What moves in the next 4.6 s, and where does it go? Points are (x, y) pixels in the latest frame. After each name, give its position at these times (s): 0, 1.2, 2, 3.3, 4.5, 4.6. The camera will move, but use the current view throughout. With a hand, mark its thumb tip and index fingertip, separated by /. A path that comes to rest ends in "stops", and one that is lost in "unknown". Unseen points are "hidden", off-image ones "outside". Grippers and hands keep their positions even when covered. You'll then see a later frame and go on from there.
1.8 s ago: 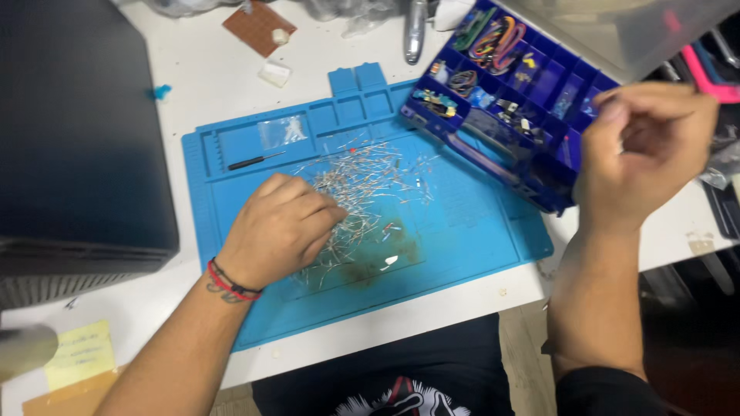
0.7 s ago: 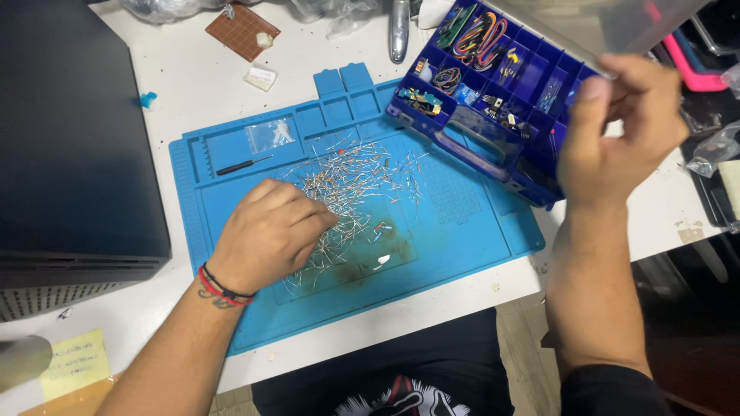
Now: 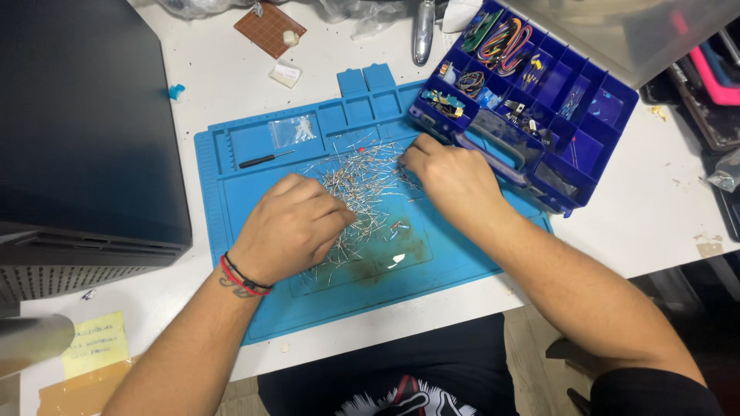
right hand: (417, 160)/(416, 168) (405, 170)/(408, 174) (405, 189)/(412, 188) (405, 155)/(410, 158) (397, 196)/(394, 184) (392, 185)/(387, 177)

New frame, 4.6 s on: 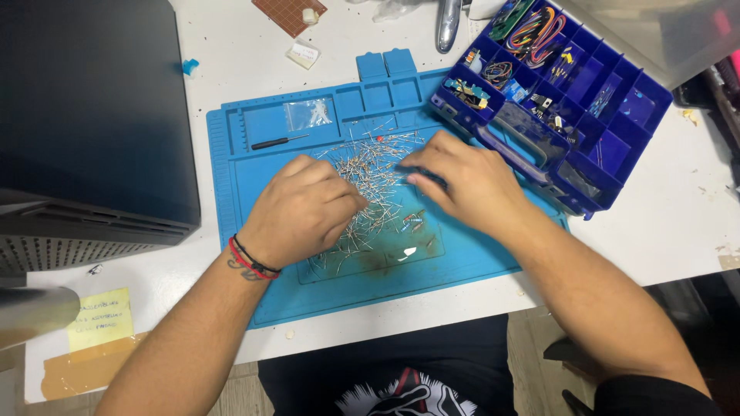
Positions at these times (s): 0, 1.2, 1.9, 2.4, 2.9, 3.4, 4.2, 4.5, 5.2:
small blue component: hidden (404, 157) (562, 105) (682, 92) hidden hidden hidden hidden hidden
left hand: (361, 200)/(355, 209) (335, 180)/(363, 165) (287, 152)/(275, 117) (317, 165)/(319, 137) (320, 164)/(323, 142) (324, 170)/(333, 149) (326, 172)/(343, 151) (326, 172)/(345, 151) (396, 220)/(396, 216)
right hand: (408, 178)/(404, 169) (412, 168)/(409, 152) (578, 100)/(591, 106) (684, 93)/(708, 83) (709, 91)/(717, 70) (488, 202)/(493, 197) (462, 173)/(451, 174) (464, 172)/(455, 175) (404, 219)/(414, 217)

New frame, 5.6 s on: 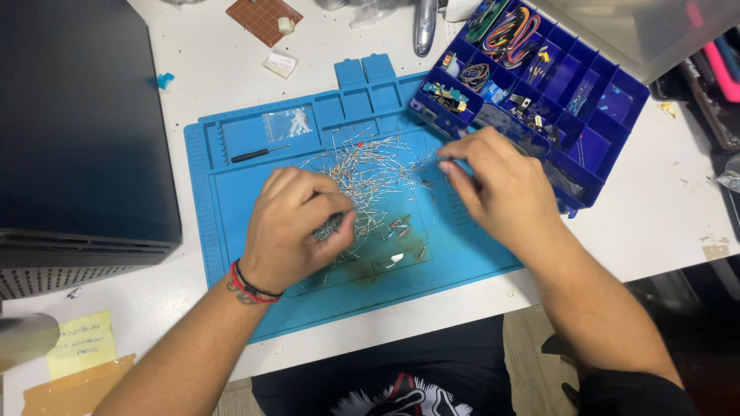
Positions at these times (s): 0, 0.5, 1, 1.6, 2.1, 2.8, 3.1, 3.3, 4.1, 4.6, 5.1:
blue resistor with wire leads: hidden (419, 179) (434, 162) (581, 113) hidden hidden hidden hidden hidden hidden hidden
blue resistor with wire leads: hidden hidden hidden hidden (354, 198) (359, 203) (361, 205) (360, 209) (363, 220) (365, 222) (366, 227)
left hand: (353, 210)/(353, 209) (339, 202)/(338, 213) (340, 203)/(341, 211) (334, 196)/(336, 201) (354, 206)/(349, 195) (351, 213)/(355, 190) (353, 209)/(354, 195) (353, 210)/(353, 211) (358, 220)/(357, 225) (362, 225)/(364, 224) (360, 230)/(364, 231)
right hand: (446, 162)/(443, 157) (430, 181)/(436, 182) (439, 163)/(445, 162) (591, 117)/(594, 109) (539, 118)/(546, 110) (366, 204)/(363, 203) (371, 202)/(370, 201) (365, 206)/(368, 200) (367, 216)/(370, 206) (366, 220)/(370, 218) (368, 226)/(371, 220)

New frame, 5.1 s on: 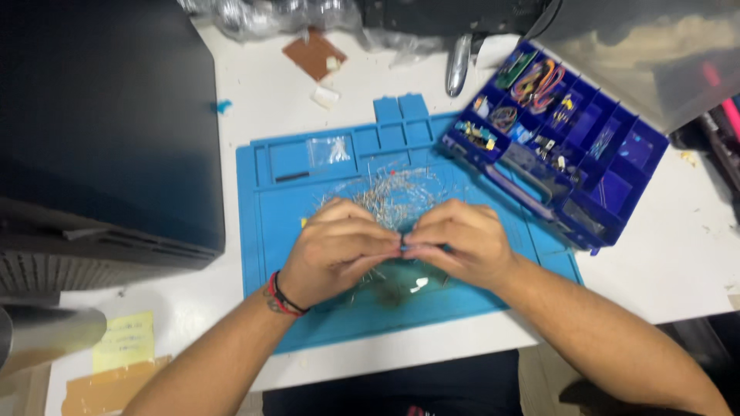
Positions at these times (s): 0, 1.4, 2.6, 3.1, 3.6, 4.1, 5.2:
blue resistor with wire leads: (402, 247) (617, 133) hidden hidden hidden hidden hidden
left hand: (396, 250)/(401, 251) (390, 235)/(388, 235) (338, 201)/(356, 193) (375, 226)/(378, 207) (377, 223)/(377, 220) (378, 222)/(381, 219) (381, 228)/(385, 226)
right hand: (404, 247)/(406, 242) (645, 126)/(626, 124) (376, 243)/(374, 224) (383, 220)/(382, 211) (383, 224)/(388, 214) (385, 221)/(387, 216) (389, 224)/(397, 220)

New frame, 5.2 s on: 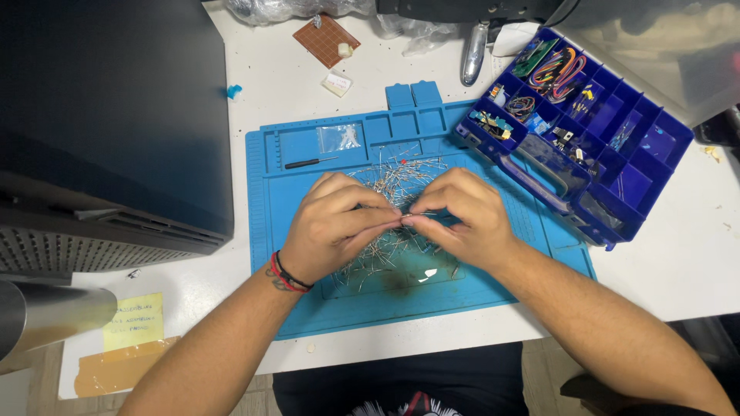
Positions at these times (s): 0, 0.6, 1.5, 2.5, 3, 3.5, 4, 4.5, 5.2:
blue resistor with wire leads: (402, 216) (405, 220) (402, 221) (628, 111) hidden hidden hidden hidden hidden
left hand: (395, 218)/(400, 216) (398, 222)/(405, 221) (394, 222)/(399, 220) (395, 215)/(397, 208) (371, 203)/(393, 198) (335, 195)/(365, 177) (382, 215)/(385, 188) (390, 213)/(392, 209) (388, 217)/(395, 214)
right hand: (403, 215)/(411, 211) (400, 222)/(408, 215) (406, 219)/(406, 218) (639, 115)/(631, 103) (668, 81)/(660, 75) (401, 208)/(403, 201) (402, 202)/(408, 201) (397, 213)/(397, 211) (401, 215)/(402, 212)

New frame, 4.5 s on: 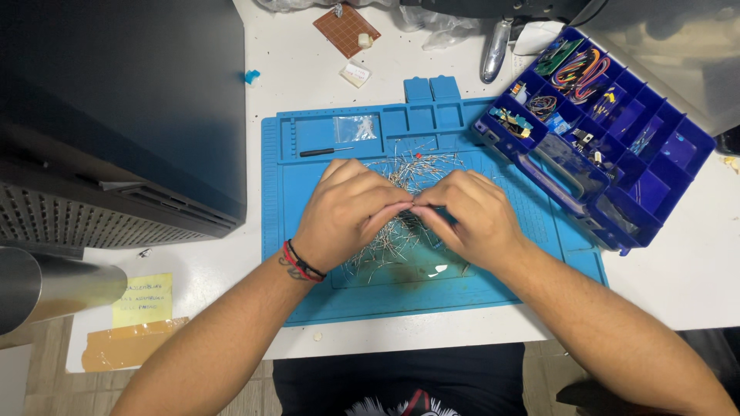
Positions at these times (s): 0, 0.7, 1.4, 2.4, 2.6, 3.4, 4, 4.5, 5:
blue resistor with wire leads: (413, 203) (419, 204) (415, 205) (418, 231) (421, 223) (421, 228) (438, 232) (420, 217) (419, 217)
left hand: (408, 203)/(410, 198) (406, 206)/(413, 203) (403, 204)/(401, 205) (415, 229)/(418, 229) (409, 219)/(410, 222) (419, 226)/(420, 226) (408, 221)/(403, 227) (416, 218)/(420, 220) (420, 222)/(419, 218)
right hand: (414, 203)/(414, 201) (418, 205)/(420, 202) (427, 210)/(435, 200) (422, 228)/(428, 229) (431, 226)/(441, 225) (418, 224)/(426, 225) (442, 220)/(445, 214) (424, 214)/(427, 212) (416, 217)/(418, 214)

